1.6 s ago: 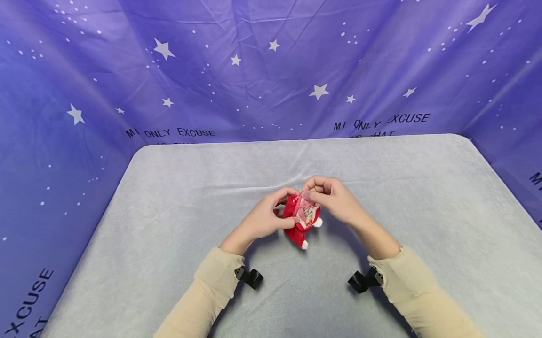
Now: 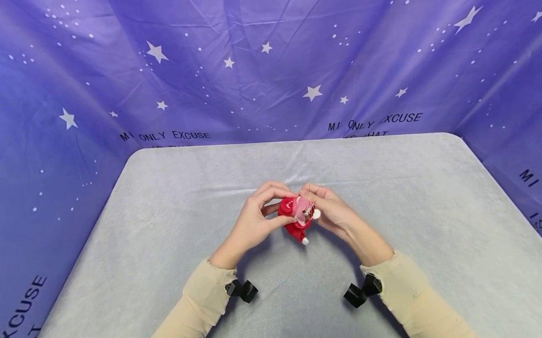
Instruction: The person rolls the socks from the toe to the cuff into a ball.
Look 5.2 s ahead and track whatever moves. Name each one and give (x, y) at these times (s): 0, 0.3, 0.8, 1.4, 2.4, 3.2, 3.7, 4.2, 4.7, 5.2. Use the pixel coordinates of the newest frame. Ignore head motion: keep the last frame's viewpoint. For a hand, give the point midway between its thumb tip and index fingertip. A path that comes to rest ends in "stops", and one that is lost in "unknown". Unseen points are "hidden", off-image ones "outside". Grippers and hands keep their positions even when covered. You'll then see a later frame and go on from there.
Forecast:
red and white patterned sock bundle: (298, 217) (288, 208) (279, 205) (272, 197) (271, 188) (277, 196) (273, 198) (237, 187) (265, 193) (265, 191)
left hand: (300, 208) (287, 201) (278, 197) (267, 187) (263, 178) (272, 195) (274, 192) (243, 180) (268, 188) (267, 185)
right hand: (304, 196) (306, 192) (302, 206) (302, 219) (298, 206) (296, 200) (293, 203) (305, 211) (291, 201) (289, 203)

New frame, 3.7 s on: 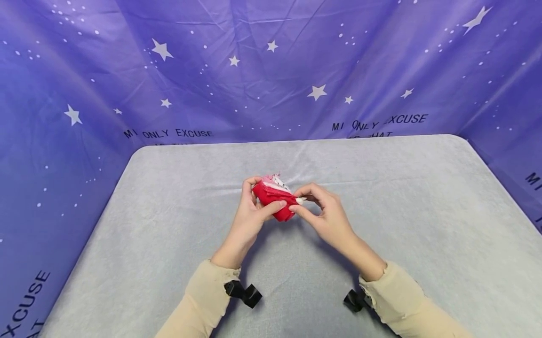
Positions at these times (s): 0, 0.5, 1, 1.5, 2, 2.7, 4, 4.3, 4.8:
red and white patterned sock bundle: (277, 198) (240, 186) (269, 193) (268, 191) (274, 192) (277, 193) (281, 200) (279, 200) (282, 204)
left hand: (278, 192) (246, 179) (272, 187) (271, 185) (275, 186) (281, 187) (284, 191) (282, 192) (287, 195)
right hand: (297, 204) (308, 211) (295, 201) (293, 203) (295, 203) (298, 200) (304, 205) (304, 211) (300, 218)

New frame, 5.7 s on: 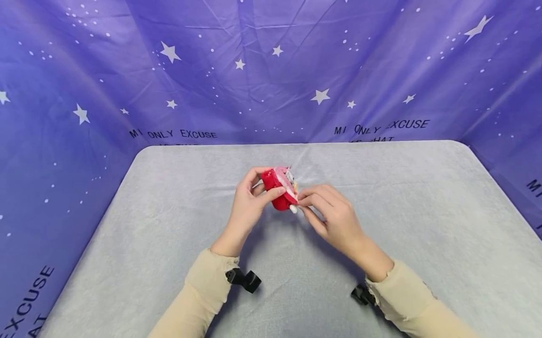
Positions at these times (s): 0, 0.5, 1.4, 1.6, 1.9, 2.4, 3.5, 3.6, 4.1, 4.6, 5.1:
red and white patterned sock bundle: (280, 189) (277, 182) (283, 176) (283, 176) (281, 167) (290, 172) (290, 176) (292, 179) (280, 174) stops
left hand: (284, 180) (280, 171) (285, 179) (288, 177) (288, 173) (292, 179) (295, 178) (296, 178) (286, 164) (291, 166) (285, 172)
right hand: (303, 205) (296, 215) (304, 193) (304, 191) (299, 192) (309, 187) (308, 198) (309, 196) (296, 204) (302, 195) (298, 202)

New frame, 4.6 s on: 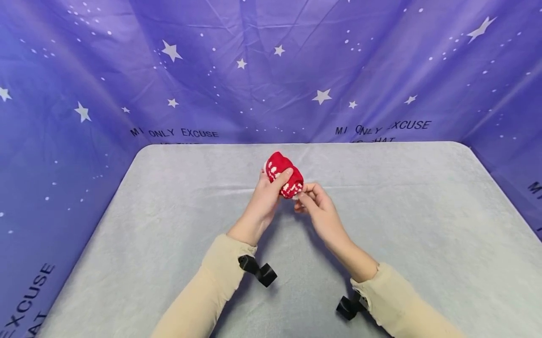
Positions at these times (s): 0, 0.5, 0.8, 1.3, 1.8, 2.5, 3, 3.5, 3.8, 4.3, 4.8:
red and white patterned sock bundle: (284, 176) (280, 174) (281, 176) (289, 181) (298, 197) (296, 200) (287, 197) (283, 196) (288, 197) stops
left hand: (292, 166) (285, 172) (284, 173) (291, 177) (302, 192) (305, 193) (290, 187) (286, 186) (291, 187) (289, 192) (287, 192)
right hand: (303, 195) (299, 203) (301, 208) (307, 212) (317, 189) (314, 195) (308, 200) (303, 204) (308, 201) (318, 203) (305, 203)

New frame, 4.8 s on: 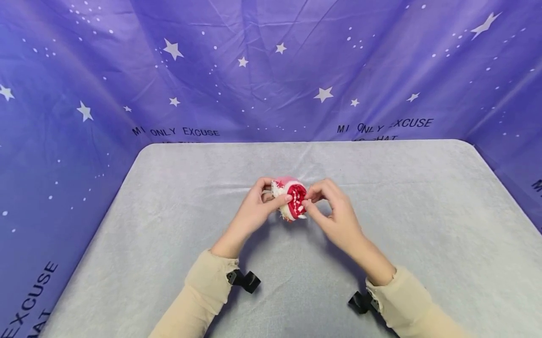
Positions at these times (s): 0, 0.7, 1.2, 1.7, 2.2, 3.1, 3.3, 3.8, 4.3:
red and white patterned sock bundle: (290, 199) (289, 193) (288, 199) (279, 200) (281, 197) (277, 194) (274, 193) (271, 193) hidden
left hand: (289, 191) (287, 189) (284, 193) (275, 193) (280, 191) (278, 190) (282, 191) (274, 191) unknown
right hand: (307, 201) (301, 200) (303, 189) (299, 188) (298, 197) (297, 203) (295, 203) (291, 210) unknown

